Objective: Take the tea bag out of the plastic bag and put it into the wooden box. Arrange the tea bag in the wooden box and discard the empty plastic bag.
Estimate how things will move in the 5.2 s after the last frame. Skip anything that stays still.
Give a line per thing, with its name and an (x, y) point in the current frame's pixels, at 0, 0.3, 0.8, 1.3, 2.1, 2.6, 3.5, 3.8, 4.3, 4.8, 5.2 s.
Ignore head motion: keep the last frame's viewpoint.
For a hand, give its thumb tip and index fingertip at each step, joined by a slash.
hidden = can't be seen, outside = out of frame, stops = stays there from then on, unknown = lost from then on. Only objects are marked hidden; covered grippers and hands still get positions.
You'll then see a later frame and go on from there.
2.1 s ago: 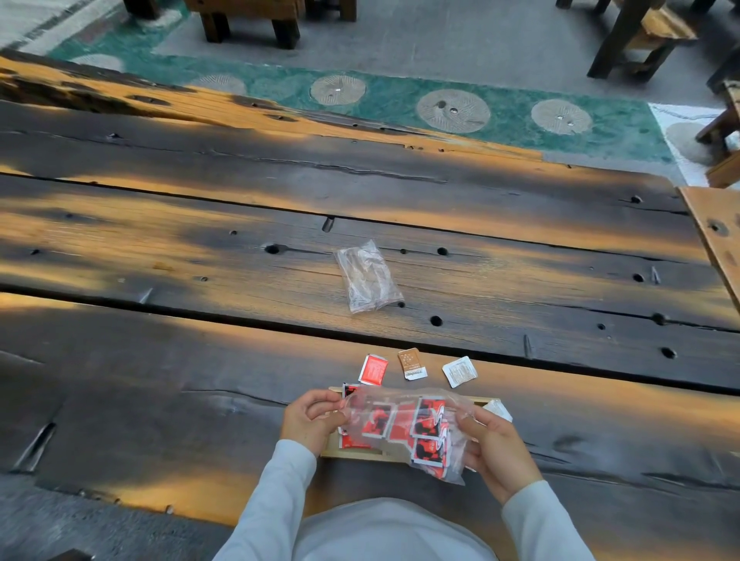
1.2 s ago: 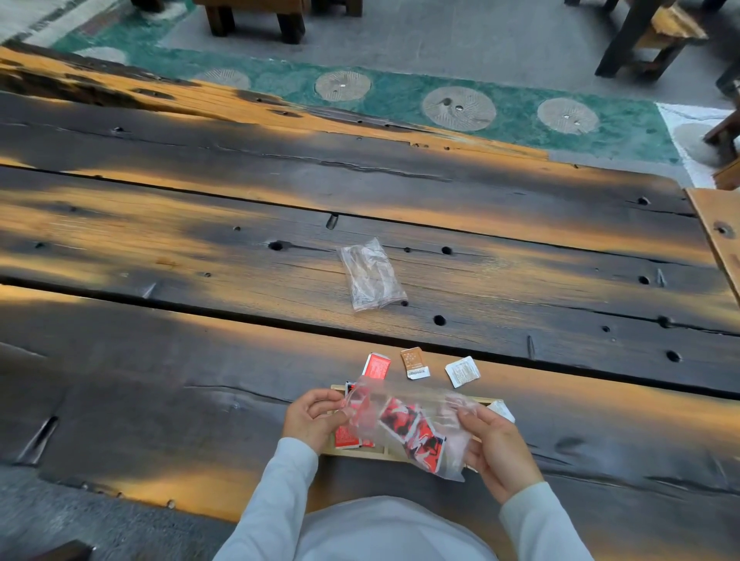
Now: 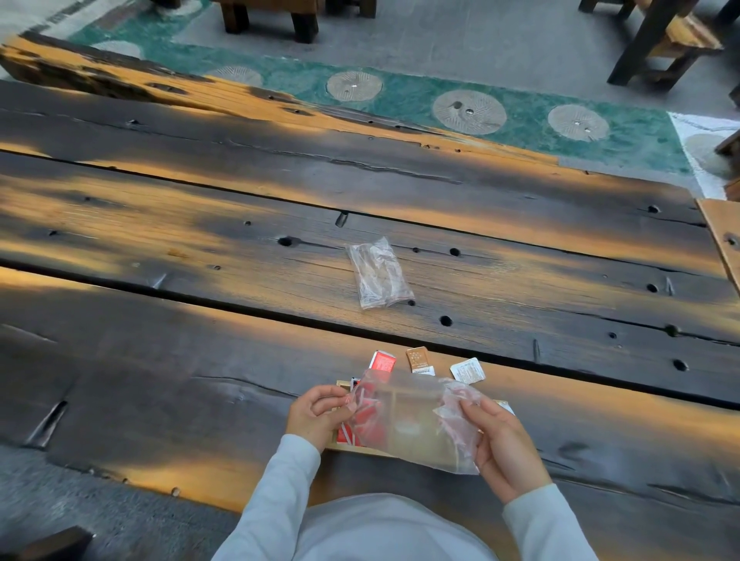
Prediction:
clear plastic bag: (414, 421) (422, 415) (415, 404) (405, 398) (316, 281) stops
left hand: (355, 407)/(345, 398) (361, 391)/(350, 380) (372, 380)/(373, 377) (353, 379)/(344, 389) (316, 320)/(310, 323) (393, 434)/(373, 427) (378, 423)/(372, 383) (373, 422)/(367, 387) (365, 409)/(363, 392) (368, 407)/(365, 394) (375, 402)/(365, 390)
right hand: (459, 405)/(445, 390) (475, 405)/(461, 395) (470, 402)/(457, 393) (467, 374)/(458, 382) (495, 426)/(489, 425) (497, 430)/(531, 420) (483, 439)/(486, 433) (473, 458)/(479, 440) (493, 449)/(496, 425) (489, 445)/(484, 428) (482, 439)/(488, 416)

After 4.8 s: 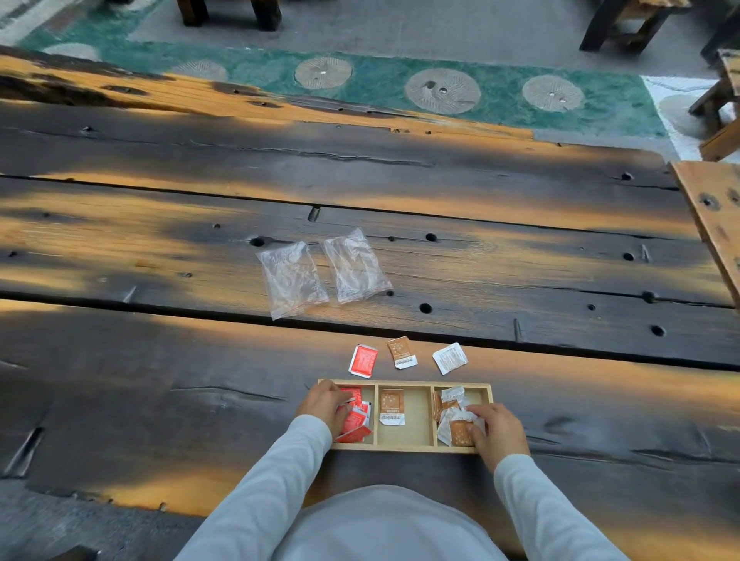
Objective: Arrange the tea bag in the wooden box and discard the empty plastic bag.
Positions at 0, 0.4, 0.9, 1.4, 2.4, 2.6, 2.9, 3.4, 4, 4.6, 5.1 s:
bunch of red tea bags: (354, 416) (353, 417) (349, 421) (349, 421) (347, 419) (350, 418) (350, 416) (348, 419) (336, 413) stops
red tea bag: (363, 361) (363, 361) (362, 359) (365, 360) (344, 397) (343, 400) (342, 404) (339, 408) hidden hidden hidden
left hand: (350, 403)/(348, 390) (357, 398)/(347, 387) (353, 362)/(354, 352) (358, 359)/(353, 346) (335, 393)/(337, 390) (329, 405)/(336, 398) (324, 421)/(334, 404) (326, 420)/(334, 400) (386, 366)/(383, 352) (400, 355)/(396, 345) (405, 353)/(403, 344)
right hand: (474, 428)/(469, 412) (465, 424)/(471, 400) (387, 358)/(385, 352) (364, 363)/(371, 362) (353, 402)/(349, 394) (354, 406)/(349, 394) (335, 414)/(337, 397) (342, 426)/(339, 391) (415, 372)/(418, 355) (406, 357)/(415, 347) (403, 359)/(405, 351)

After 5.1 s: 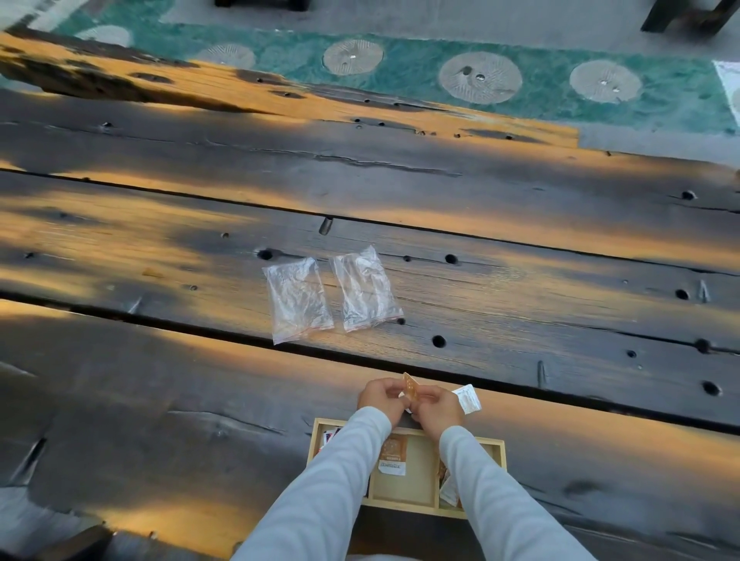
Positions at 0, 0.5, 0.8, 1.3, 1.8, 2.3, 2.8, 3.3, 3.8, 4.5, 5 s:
brown and white tea bag: (409, 391) (408, 432) (408, 462) (399, 478) stops
white and brown tea bag: (466, 399) (466, 399) (466, 399) (466, 399) (460, 398) (458, 402) (459, 407) (456, 408) (461, 446) (465, 480) hidden
left hand: (409, 400)/(409, 387) (394, 445)/(400, 431) (390, 482)/(398, 466) (390, 494)/(395, 473) (417, 444)/(421, 437) (442, 415)/(446, 405) (455, 404)/(453, 394) (461, 404)/(455, 396) (449, 465)/(456, 451) (452, 506)/(459, 483) (379, 445)/(385, 430)
right hand: (408, 404)/(410, 395) (419, 447)/(421, 430) (418, 474)/(417, 453) (420, 489)/(410, 457) (452, 441)/(445, 426) (483, 420)/(484, 401) (465, 408)/(470, 400) (467, 421)/(460, 408) (476, 466)/(479, 442) (488, 510)/(492, 489) (463, 459)/(468, 439)

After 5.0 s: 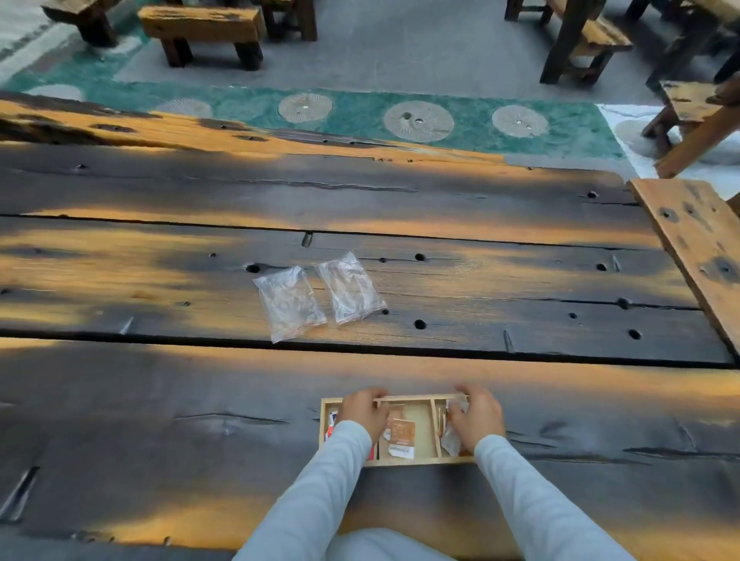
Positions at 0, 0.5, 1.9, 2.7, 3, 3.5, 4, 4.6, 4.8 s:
clear plastic bag: (289, 303) (289, 303) (324, 297) (317, 355) (317, 443) (325, 524) outside outside outside
clear plastic bag: (350, 288) (350, 288) (330, 297) (323, 355) (324, 447) (330, 525) outside outside outside
left hand: (383, 404)/(386, 393) (261, 344)/(259, 340) (309, 289)/(301, 282) (295, 350)/(297, 343) (284, 422)/(279, 416) (309, 456)/(303, 494) outside outside outside
right hand: (455, 405)/(456, 391) (357, 329)/(366, 317) (347, 265)/(335, 283) (324, 354)/(325, 353) (343, 436)/(327, 417) (375, 504)/(350, 517) outside outside outside

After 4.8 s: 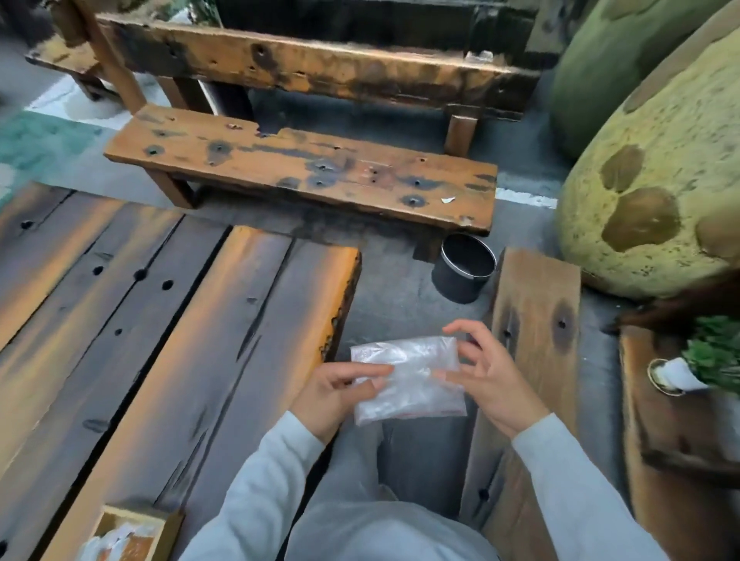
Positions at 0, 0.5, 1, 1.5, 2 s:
clear plastic bag: (407, 378) (422, 238) (450, 199) (500, 189) (480, 234)
clear plastic bag: (409, 381) (424, 239) (452, 200) (501, 189) (481, 235)
left hand: (385, 386)/(389, 369) (405, 249)/(409, 223) (433, 209)/(439, 190) (487, 190)/(488, 179) (463, 223)/(468, 220)
right hand: (431, 376)/(441, 338) (447, 224)/(435, 227) (464, 209)/(464, 193) (514, 197)/(513, 195) (487, 241)/(487, 238)

